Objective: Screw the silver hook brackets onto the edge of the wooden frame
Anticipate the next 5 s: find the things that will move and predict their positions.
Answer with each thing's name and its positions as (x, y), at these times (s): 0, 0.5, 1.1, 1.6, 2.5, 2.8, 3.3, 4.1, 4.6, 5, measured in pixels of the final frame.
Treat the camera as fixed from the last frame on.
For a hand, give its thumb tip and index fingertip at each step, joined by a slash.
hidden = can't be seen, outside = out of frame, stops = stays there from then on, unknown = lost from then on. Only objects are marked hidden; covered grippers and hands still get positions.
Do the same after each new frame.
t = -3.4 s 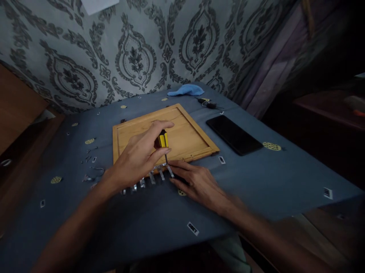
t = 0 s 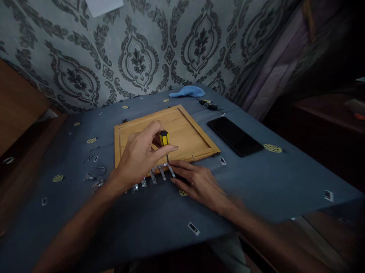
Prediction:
left hand: (174, 146)/(162, 142) (172, 144)/(162, 141) (169, 150)/(173, 139) (173, 145)/(164, 140) (166, 144)/(173, 129) (171, 142)/(171, 131) (171, 141)/(175, 132) (166, 141)/(171, 132) (169, 143)/(165, 138) (172, 143)/(161, 139)

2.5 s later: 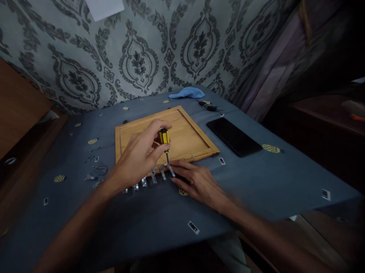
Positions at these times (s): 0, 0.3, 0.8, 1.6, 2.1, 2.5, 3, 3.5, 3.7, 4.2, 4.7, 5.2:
yellow and black screwdriver: (165, 145) (165, 144) (169, 143) (163, 143) (163, 143) (163, 144) (164, 144) (166, 144) (165, 144) (157, 135) (165, 142) (166, 142)
left hand: (167, 144)/(173, 130) (171, 142)/(171, 132) (172, 141)/(175, 133) (166, 141)/(171, 132) (169, 143)/(166, 139) (172, 143)/(161, 139) (167, 140)/(169, 131) (167, 141)/(172, 129) (168, 141)/(172, 130) (160, 134)/(165, 116) (166, 140)/(172, 127) (166, 141)/(174, 129)

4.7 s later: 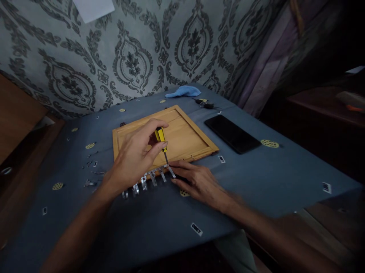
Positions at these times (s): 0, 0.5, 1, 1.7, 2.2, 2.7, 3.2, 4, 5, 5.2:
left hand: (164, 142)/(169, 129) (164, 143)/(171, 130) (169, 143)/(173, 133) (169, 147)/(171, 138) (173, 147)/(170, 138) (168, 143)/(170, 133) (166, 143)/(169, 133) (167, 147)/(178, 128) (166, 146)/(179, 131) (167, 147)/(180, 132)

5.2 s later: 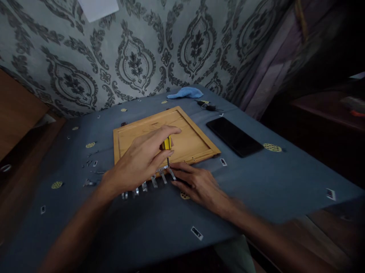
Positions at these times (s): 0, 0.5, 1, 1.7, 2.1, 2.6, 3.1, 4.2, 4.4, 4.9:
left hand: (169, 148)/(182, 133) (170, 149)/(182, 135) (167, 147)/(176, 133) (167, 149)/(183, 136) (163, 146)/(173, 128) (165, 148)/(175, 132) (171, 150)/(169, 141) (174, 148)/(173, 140) (175, 149)/(172, 140) (176, 149)/(166, 144)

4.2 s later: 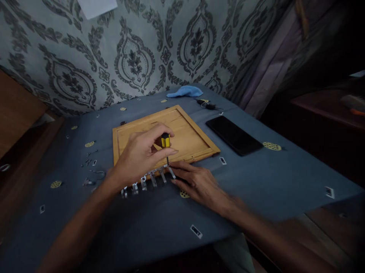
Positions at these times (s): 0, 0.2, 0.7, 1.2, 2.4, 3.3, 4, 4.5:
left hand: (174, 147)/(172, 139) (174, 147)/(172, 139) (175, 148)/(165, 143) (165, 144)/(173, 134) (167, 144)/(173, 127) (189, 106)/(163, 141) (177, 99)/(176, 136) (164, 96)/(171, 133)

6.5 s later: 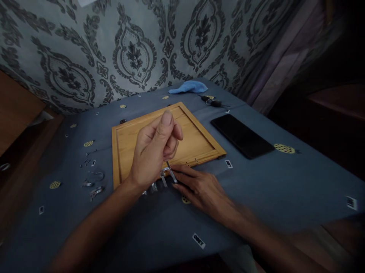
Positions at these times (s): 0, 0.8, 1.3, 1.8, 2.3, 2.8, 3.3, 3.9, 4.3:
yellow and black screwdriver: (164, 154) (169, 149) stops
left hand: (181, 102)/(180, 138) (192, 130)/(188, 137) (180, 148)/(174, 146) (178, 146)/(174, 142) (173, 145)/(176, 139) (171, 147)/(178, 136) (168, 147)/(176, 141) (174, 145)/(180, 139) (189, 120)/(187, 137)

